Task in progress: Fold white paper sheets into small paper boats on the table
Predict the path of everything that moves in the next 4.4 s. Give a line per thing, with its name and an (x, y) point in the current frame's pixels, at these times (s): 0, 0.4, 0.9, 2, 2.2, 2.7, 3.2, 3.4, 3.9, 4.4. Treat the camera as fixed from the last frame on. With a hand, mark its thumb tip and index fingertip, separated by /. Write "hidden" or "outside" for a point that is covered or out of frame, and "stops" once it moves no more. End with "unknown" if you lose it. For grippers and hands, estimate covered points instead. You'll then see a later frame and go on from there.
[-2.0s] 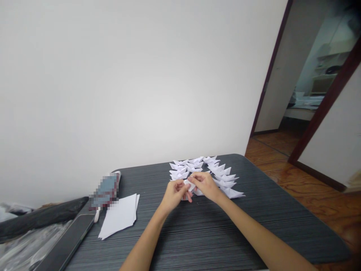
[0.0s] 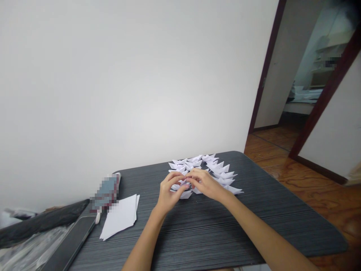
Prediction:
white folded paper boat: (187, 182) (186, 180) (186, 178) (186, 187) stops
left hand: (187, 185)/(189, 179) (184, 183)/(187, 178) (184, 183)/(187, 176) (185, 184)/(187, 186) (186, 187)/(188, 189) (185, 186)/(188, 189) (185, 186)/(188, 188) (185, 186)/(188, 188) (183, 182)/(186, 185) (183, 182)/(185, 184)
right hand: (188, 178)/(184, 181) (187, 179)/(182, 175) (188, 177)/(183, 171) (188, 185)/(187, 184) (188, 187)/(189, 187) (189, 187)/(191, 187) (189, 186)/(192, 187) (189, 186)/(192, 187) (189, 182)/(189, 182) (194, 187)/(185, 185)

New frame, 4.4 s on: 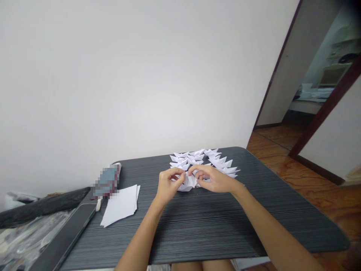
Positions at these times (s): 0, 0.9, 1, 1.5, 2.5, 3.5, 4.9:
left hand: (185, 174)/(187, 177) (187, 179)/(189, 170) (188, 180)/(189, 170) (188, 183)/(187, 172) (188, 183)/(190, 174) (189, 181)/(187, 171) (188, 177)/(185, 168)
right hand: (197, 180)/(188, 177) (199, 185)/(192, 174) (200, 184)/(192, 174) (198, 185)/(193, 173) (198, 183)/(194, 172) (202, 178)/(198, 172) (195, 176)/(193, 175)

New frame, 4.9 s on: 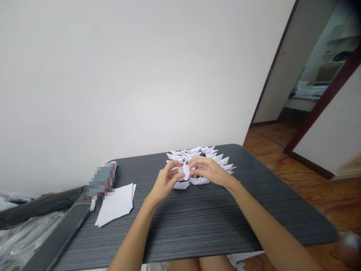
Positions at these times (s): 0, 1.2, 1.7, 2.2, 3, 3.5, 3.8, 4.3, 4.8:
left hand: (183, 174)/(181, 166) (184, 176)/(184, 167) (183, 177)/(186, 171) (182, 176)/(187, 171) (182, 174)/(187, 170) (181, 173)/(184, 172) (181, 173)/(182, 173) (183, 173)/(181, 173) (184, 174)/(184, 176)

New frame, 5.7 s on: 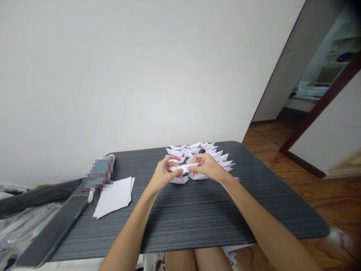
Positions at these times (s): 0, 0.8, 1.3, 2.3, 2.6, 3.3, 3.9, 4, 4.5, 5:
white folded paper boat: (184, 168) (184, 167) (185, 168) (185, 165) (186, 161) (187, 156) (184, 158) (183, 158) (191, 167) (204, 181)
left hand: (186, 170)/(182, 161) (185, 169)/(185, 167) (185, 168)/(186, 173) (176, 163)/(174, 174) (180, 161)/(179, 163) (172, 158)/(175, 160) (176, 162)/(177, 163) (176, 162)/(177, 163) (184, 171)/(182, 176) (197, 181)/(195, 190)
right hand: (187, 169)/(194, 168) (188, 167)/(187, 164) (187, 165)/(188, 165) (193, 154)/(195, 162) (190, 154)/(193, 160) (193, 153)/(192, 158) (196, 157)/(193, 159) (196, 159)/(192, 161) (202, 166)/(201, 169) (211, 179)/(214, 184)

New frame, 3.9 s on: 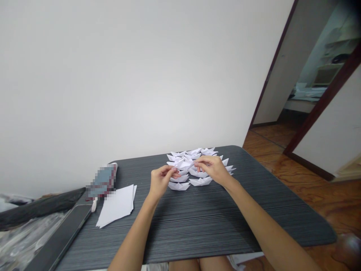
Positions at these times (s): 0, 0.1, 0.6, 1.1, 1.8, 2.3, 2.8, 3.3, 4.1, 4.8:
white folded paper boat: (184, 165) (183, 165) (191, 174) (205, 187) stops
white paper sheet: (116, 205) (116, 205) (116, 205) (116, 205) (116, 205) (116, 205) (117, 204) (116, 206) (118, 205) (148, 174)
left hand: (176, 169)/(177, 169) (177, 169)/(177, 170) (184, 178)/(182, 183) (198, 188)/(197, 197) (141, 211)/(142, 205) (119, 220)/(121, 209) (123, 216)/(123, 212) (118, 211)/(121, 211) (124, 203)/(123, 206) (132, 164)/(133, 165)
right hand: (195, 164)/(193, 166) (195, 165)/(192, 168) (202, 173)/(201, 175) (212, 185)/(215, 190) (239, 191)/(235, 186) (235, 197)/(230, 194) (237, 202)/(231, 200) (236, 203)/(230, 202) (125, 201)/(129, 206) (168, 164)/(157, 171)

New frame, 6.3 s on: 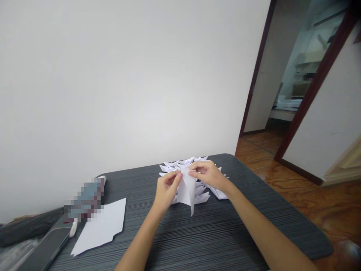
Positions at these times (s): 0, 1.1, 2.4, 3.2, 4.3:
white paper sheet: (186, 189) (191, 195) (190, 197) (184, 186) (180, 183)
left hand: (181, 174)/(184, 173) (183, 181)/(185, 183) (182, 181)/(184, 185) (172, 174)/(175, 180) (174, 178)/(179, 170)
right hand: (189, 174)/(187, 174) (189, 176)/(192, 181) (188, 178)/(187, 182) (180, 179)/(183, 183) (185, 179)/(187, 188)

